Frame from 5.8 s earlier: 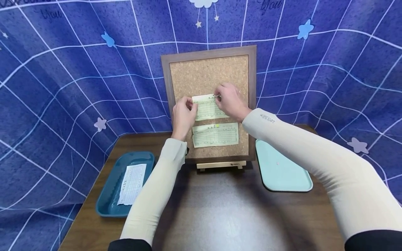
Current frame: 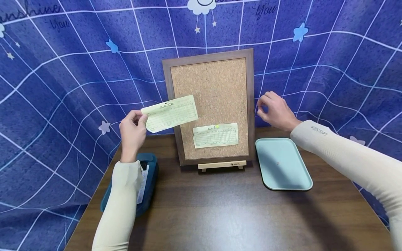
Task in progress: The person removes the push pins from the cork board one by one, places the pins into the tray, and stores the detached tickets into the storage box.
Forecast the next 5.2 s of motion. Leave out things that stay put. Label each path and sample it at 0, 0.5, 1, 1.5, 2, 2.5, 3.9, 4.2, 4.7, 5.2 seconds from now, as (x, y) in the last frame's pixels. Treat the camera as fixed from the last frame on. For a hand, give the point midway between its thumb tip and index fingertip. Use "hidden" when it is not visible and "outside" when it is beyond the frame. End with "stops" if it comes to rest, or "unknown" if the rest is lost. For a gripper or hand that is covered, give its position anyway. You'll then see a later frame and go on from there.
pale green paper ticket: (170, 114) (166, 119) (147, 119) (131, 130) (125, 143) (123, 154) (127, 179) (126, 180) (132, 178) (135, 179)
left hand: (141, 115) (133, 123) (113, 126) (92, 140) (88, 156) (90, 166) (101, 196) (107, 198) (114, 194) (117, 182)
right hand: (256, 108) (259, 110) (263, 113) (266, 116) (268, 124) (267, 130) (271, 153) (271, 160) (271, 160) (270, 152)

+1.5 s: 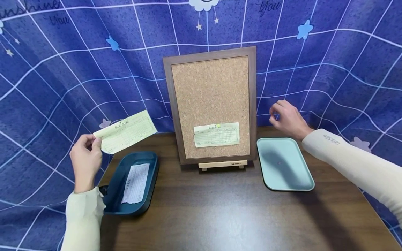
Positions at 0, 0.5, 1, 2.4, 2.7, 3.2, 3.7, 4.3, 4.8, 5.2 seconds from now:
pale green paper ticket: (127, 132) (120, 146) (118, 158) (125, 182) (124, 182) (130, 180) stops
left hand: (92, 138) (88, 154) (90, 165) (102, 194) (107, 196) (114, 193) (117, 181) (131, 171) (140, 169) (144, 166)
right hand: (268, 116) (270, 124) (269, 130) (273, 153) (273, 160) (273, 160) (272, 152) (272, 140) (267, 135) (262, 136)

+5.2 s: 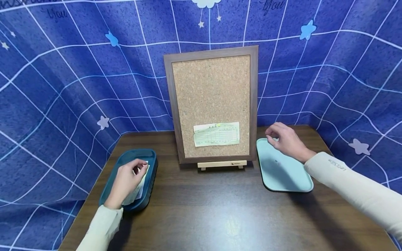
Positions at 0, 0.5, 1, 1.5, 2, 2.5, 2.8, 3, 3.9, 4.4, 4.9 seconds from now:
left hand: (143, 165) (151, 157) (161, 153) (169, 148) (173, 142) (177, 139) (180, 135) (182, 135) (190, 131) stops
right hand: (263, 136) (255, 136) (249, 135) (244, 135) (239, 136) (233, 135) (230, 134) (229, 133) (218, 129) (216, 129) (215, 127)

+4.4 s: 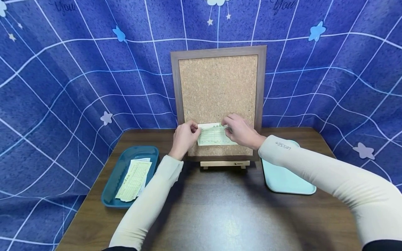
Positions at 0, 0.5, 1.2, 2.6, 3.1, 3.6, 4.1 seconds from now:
pale green paper ticket: (219, 134) (219, 133) (219, 134) (218, 135) (218, 136) (215, 132) (207, 131)
left hand: (195, 129) (195, 129) (196, 131) (195, 131) (195, 130) (188, 127) (180, 124)
right hand: (221, 128) (220, 127) (219, 127) (220, 128) (222, 130) (229, 130) (232, 131)

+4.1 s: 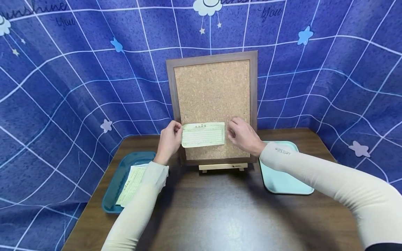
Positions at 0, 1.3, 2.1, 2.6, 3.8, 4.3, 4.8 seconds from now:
pale green paper ticket: (203, 135) (182, 138) (157, 145) (145, 149) (132, 175) (132, 185) (136, 184)
left hand: (177, 128) (154, 132) (129, 140) (116, 145) (108, 170) (118, 180) (120, 192)
right hand: (227, 133) (247, 128) (258, 131) (268, 131) (268, 150) (266, 155) (266, 158)

